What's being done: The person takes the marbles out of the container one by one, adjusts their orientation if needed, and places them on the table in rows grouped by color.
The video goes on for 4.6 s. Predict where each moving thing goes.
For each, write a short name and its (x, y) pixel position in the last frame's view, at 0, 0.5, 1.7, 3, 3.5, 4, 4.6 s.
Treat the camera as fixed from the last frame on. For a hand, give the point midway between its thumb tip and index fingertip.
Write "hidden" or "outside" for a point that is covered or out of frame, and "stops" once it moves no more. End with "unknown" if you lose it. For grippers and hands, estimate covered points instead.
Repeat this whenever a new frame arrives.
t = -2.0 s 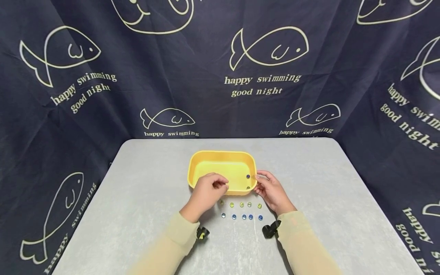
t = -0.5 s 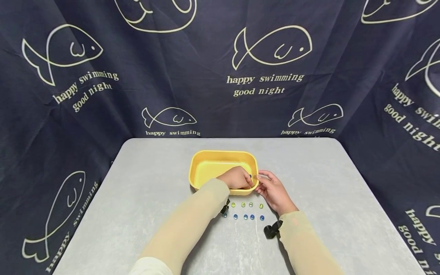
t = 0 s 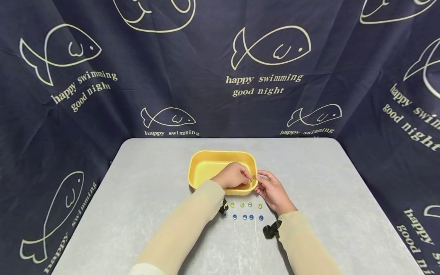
blue glass marble: (250, 182) (241, 178) (211, 209) (213, 213) stops
left hand: (254, 183) (246, 180) (214, 211) (217, 213) stops

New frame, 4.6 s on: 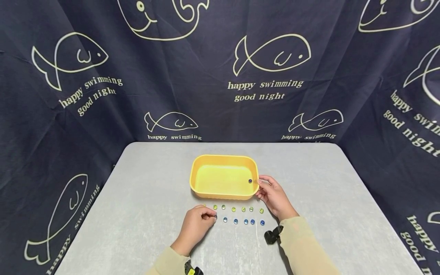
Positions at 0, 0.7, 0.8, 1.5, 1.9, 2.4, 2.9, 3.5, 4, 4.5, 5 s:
dark blue glass marble: (250, 181) (250, 181) (250, 181) (250, 181) (250, 181) (251, 182) (251, 183) (252, 181) (253, 180) (245, 182) (223, 190)
left hand: (219, 218) (225, 213) (231, 208) (255, 182) (256, 174) (256, 178) (254, 185) (256, 186) (258, 181) (250, 183) (227, 192)

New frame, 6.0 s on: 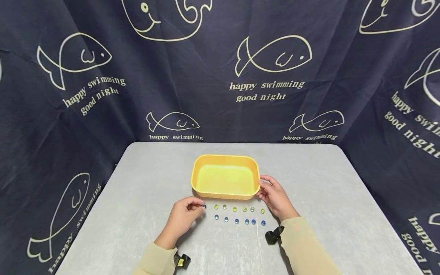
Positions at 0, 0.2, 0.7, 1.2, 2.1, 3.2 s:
dark blue glass marble: (204, 205) (204, 208) (203, 211) (204, 212) stops

